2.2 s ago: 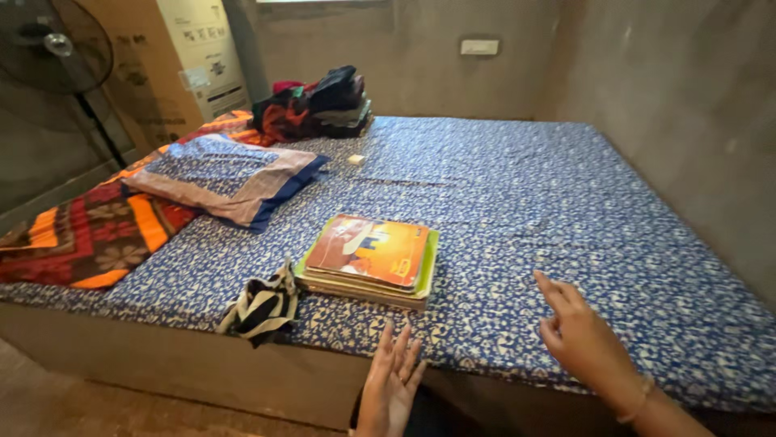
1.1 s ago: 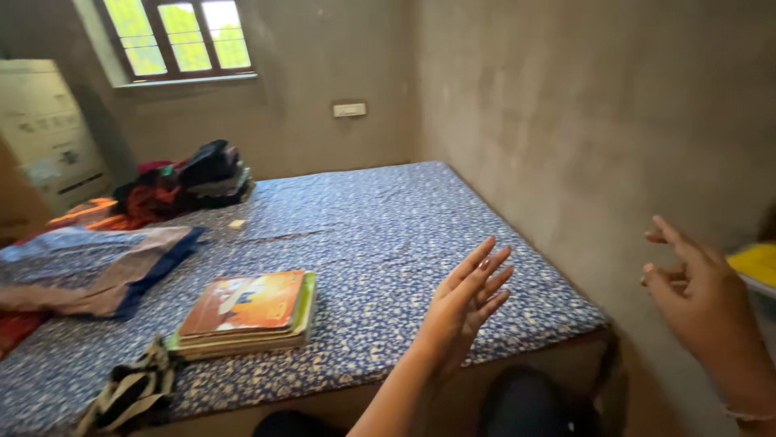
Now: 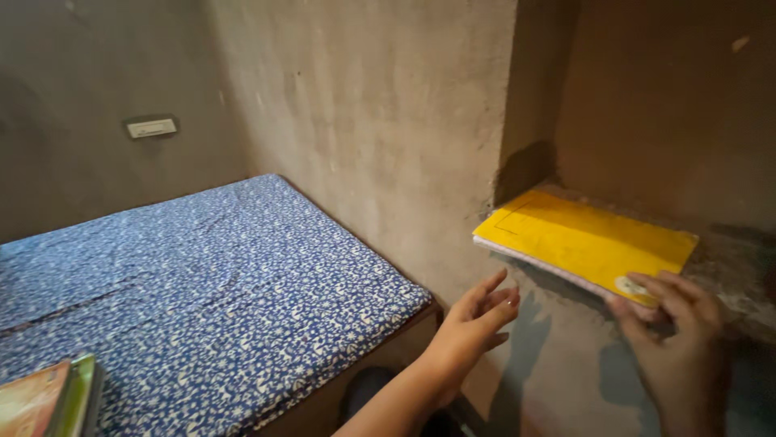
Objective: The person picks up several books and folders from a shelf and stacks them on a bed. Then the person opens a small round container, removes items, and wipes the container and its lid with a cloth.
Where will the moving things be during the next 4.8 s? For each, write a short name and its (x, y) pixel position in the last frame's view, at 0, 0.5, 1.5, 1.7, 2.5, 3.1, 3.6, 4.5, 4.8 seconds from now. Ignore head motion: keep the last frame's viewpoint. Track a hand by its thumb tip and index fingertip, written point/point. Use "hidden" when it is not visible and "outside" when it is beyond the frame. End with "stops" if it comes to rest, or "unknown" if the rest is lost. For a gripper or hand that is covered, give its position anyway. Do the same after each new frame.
yellow notebook: (584, 245) (588, 238) (591, 243) (597, 242) (606, 270) (568, 260) (484, 258) (241, 373) (220, 384)
left hand: (511, 301)/(502, 274) (513, 303)/(506, 275) (530, 289)/(535, 286) (532, 283)/(542, 288) (502, 249)/(505, 260) (488, 270)/(466, 253) (418, 277)/(405, 257) (241, 378)/(245, 375) (198, 405)/(200, 401)
right hand: (618, 303)/(643, 280) (622, 299)/(628, 282) (636, 303)/(647, 294) (665, 297)/(673, 292) (674, 298)/(681, 329) (642, 298)/(660, 284) (555, 310)/(577, 271) (348, 372)/(348, 359) (316, 385)/(318, 371)

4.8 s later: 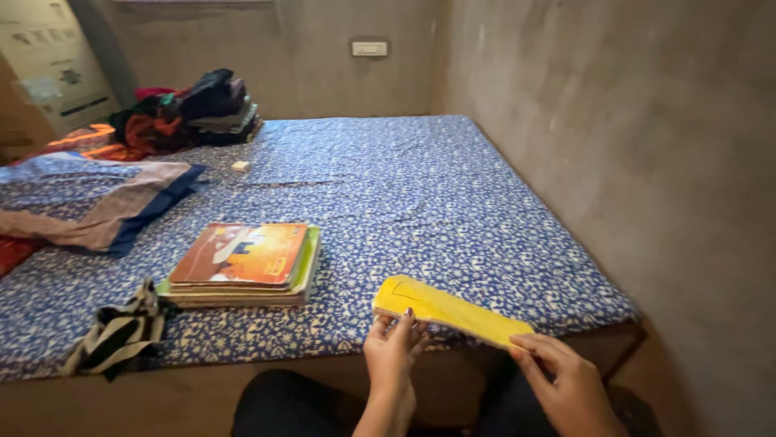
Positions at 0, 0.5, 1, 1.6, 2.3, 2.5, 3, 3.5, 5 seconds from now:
yellow notebook: (451, 311) (401, 276) (363, 286) (319, 284) (274, 262) (267, 251) (268, 250) (263, 251) (254, 245)
left hand: (407, 313)/(405, 308) (347, 295)/(345, 282) (282, 312)/(278, 298) (240, 322)/(236, 302) (240, 324)/(221, 297) (238, 328)/(217, 300) (235, 331)/(208, 308) (239, 330)/(217, 307) (275, 341)/(280, 332)
right hand: (521, 354)/(522, 340) (485, 312)/(467, 313) (407, 318)/(417, 301) (367, 299)/(368, 281) (319, 274)/(314, 266) (310, 262)/(306, 256) (304, 254)/(312, 250) (291, 258)/(324, 258) (404, 271)/(403, 273)

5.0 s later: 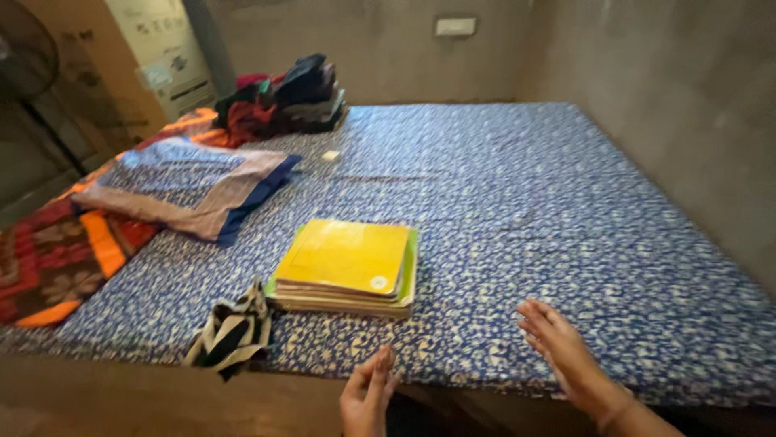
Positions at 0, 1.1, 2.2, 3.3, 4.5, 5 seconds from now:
round dark brown basket container: hidden hidden hidden hidden outside (682, 416)
round tan perforated lid: hidden hidden hidden hidden outside (691, 400)
left hand: (379, 368)/(383, 357) outside unknown

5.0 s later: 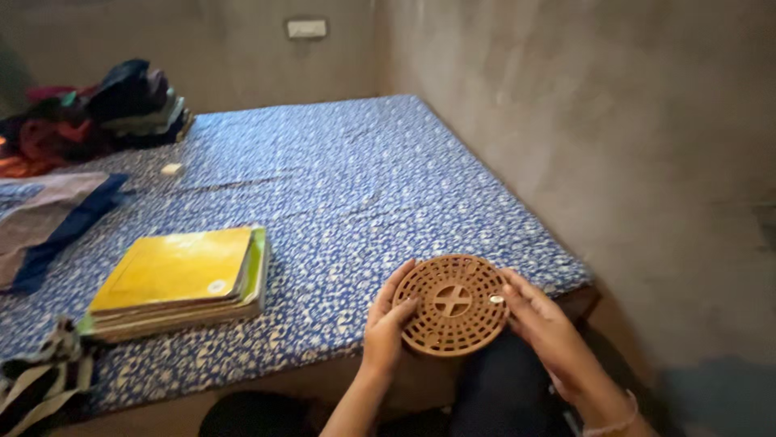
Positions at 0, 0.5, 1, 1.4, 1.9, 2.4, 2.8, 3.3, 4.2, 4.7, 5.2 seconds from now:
round dark brown basket container: (451, 318) (395, 335) (378, 317) (376, 314) (380, 313) (381, 312) (381, 313) (380, 315) (380, 302) (376, 308) (377, 308)
round tan perforated lid: (451, 303) (393, 323) (376, 308) (374, 303) (377, 301) (379, 302) (382, 303) (378, 283) (428, 258) (399, 273) (392, 275)
bunch of small cosmetic bottles and tubes: hidden hidden hidden hidden hidden hidden hidden (379, 322) (378, 304) (371, 310) (371, 311)
left hand: (413, 302)/(411, 263) (357, 316)/(354, 281) (340, 296)/(341, 276) (367, 334)/(321, 287) (381, 339)/(337, 296) stops
right hand: (512, 291)/(502, 276) (433, 310)/(426, 302) (410, 295)/(410, 285) (411, 292)/(410, 284) (406, 287)/(409, 276) (399, 281)/(406, 271) (401, 277)/(405, 273) (409, 264)/(409, 259) (458, 275)/(456, 271) (434, 269)/(428, 268) (422, 270)/(419, 270)

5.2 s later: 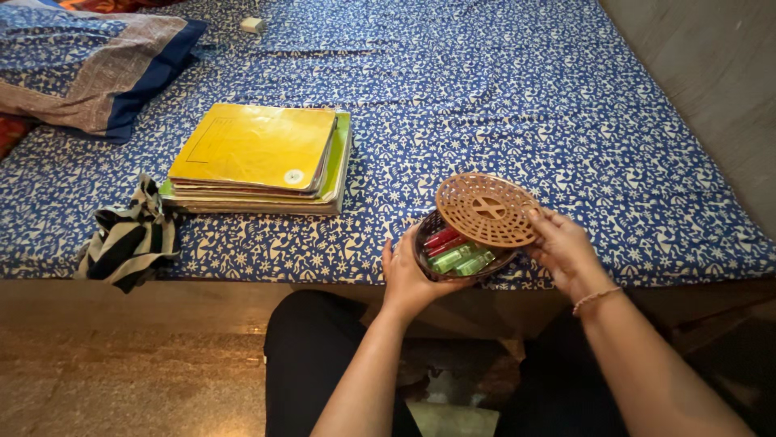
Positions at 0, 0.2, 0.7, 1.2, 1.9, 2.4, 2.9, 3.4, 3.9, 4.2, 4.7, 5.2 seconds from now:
round dark brown basket container: (463, 249) (464, 248) (463, 250) (458, 243) (427, 151) (419, 131) (407, 112) (397, 108) (401, 111) (405, 117) (397, 149) (381, 141)
round tan perforated lid: (487, 210) (489, 208) (486, 217) (479, 204) (452, 113) (448, 82) (439, 76) (432, 66) (432, 64) (435, 89) (436, 96) (436, 96)
bunch of small cosmetic bottles and tubes: (457, 252) (458, 251) (455, 254) (454, 243) hidden hidden hidden hidden (379, 100) stops
left hand: (467, 284)/(421, 223) (468, 281)/(416, 223) (467, 282)/(416, 223) (463, 267)/(417, 219) (419, 139)/(401, 139) (410, 157)/(389, 130) (395, 112)/(381, 117) (362, 111)/(356, 116) (364, 116)/(373, 128) (358, 122)/(371, 121) (356, 141)/(353, 133) (370, 137)/(327, 128)
right hand: (533, 214)/(526, 211) (533, 214)/(525, 213) (527, 214)/(516, 209) (524, 211)/(513, 208) (487, 137)/(483, 144) (471, 117)/(462, 119) (453, 101)/(448, 111) (445, 99)/(442, 107) (446, 95)/(443, 101) (454, 104)/(440, 112) (440, 112)/(419, 116) (431, 107)/(429, 112)

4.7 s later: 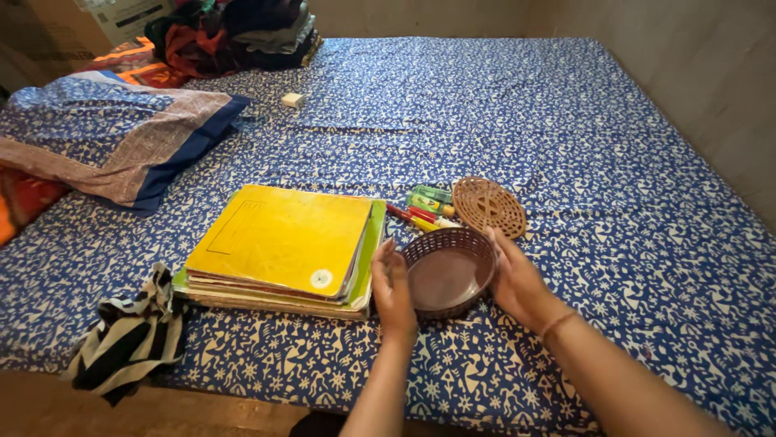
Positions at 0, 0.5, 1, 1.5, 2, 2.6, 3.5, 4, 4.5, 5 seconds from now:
round dark brown basket container: (446, 272) (427, 260) (416, 265) (416, 265) (416, 265) (416, 265) (416, 265) hidden hidden hidden
round tan perforated lid: (489, 208) (489, 208) (489, 212) (462, 215) stops
left hand: (397, 257)/(391, 241) (416, 261)/(365, 245) (473, 291)/(407, 248) (458, 297)/(421, 256) (469, 353)/(452, 310) outside/(621, 388) unknown
right hand: (498, 228)/(469, 226) (484, 216)/(476, 214) (494, 258)/(499, 236) (476, 307)/(486, 268) (479, 375)/(499, 325) outside/(677, 415) unknown

